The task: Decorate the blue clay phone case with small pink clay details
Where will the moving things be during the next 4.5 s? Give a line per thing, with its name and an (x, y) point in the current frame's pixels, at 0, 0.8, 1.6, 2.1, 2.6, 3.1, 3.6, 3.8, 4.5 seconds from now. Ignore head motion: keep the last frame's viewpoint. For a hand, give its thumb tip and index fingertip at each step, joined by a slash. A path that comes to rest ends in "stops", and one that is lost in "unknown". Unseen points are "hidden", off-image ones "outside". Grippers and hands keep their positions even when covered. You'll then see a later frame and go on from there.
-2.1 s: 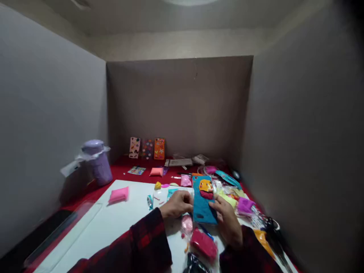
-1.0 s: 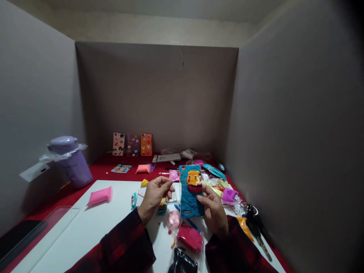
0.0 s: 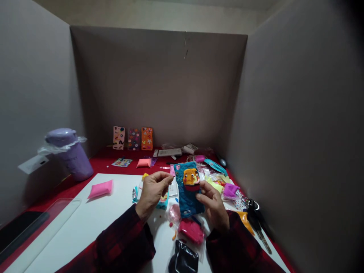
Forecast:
left hand: (175, 176)/(173, 179) (175, 177)/(171, 178) (176, 178)/(172, 178) (176, 180)/(174, 179) (173, 182)/(177, 184) (173, 181)/(175, 181) (176, 181)/(177, 183) (175, 181)/(178, 183) (171, 176)/(167, 174)

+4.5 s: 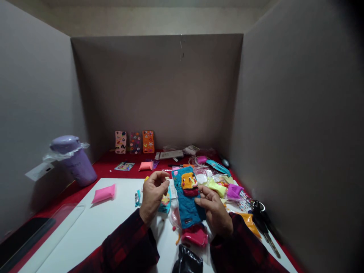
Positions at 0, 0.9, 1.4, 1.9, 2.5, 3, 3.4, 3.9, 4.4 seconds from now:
left hand: (172, 179)/(169, 177) (180, 184)/(179, 187) (178, 183)/(182, 184) (181, 187)/(185, 181) (181, 188)/(184, 184) (181, 190)/(184, 184) (181, 184)/(184, 181) (180, 184)/(181, 182) (179, 184)/(180, 183)

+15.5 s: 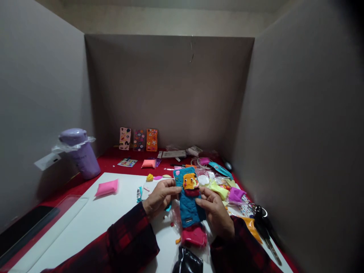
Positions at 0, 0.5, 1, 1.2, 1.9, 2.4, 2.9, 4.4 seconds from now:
left hand: (183, 189)/(185, 186) (182, 183)/(183, 183) stops

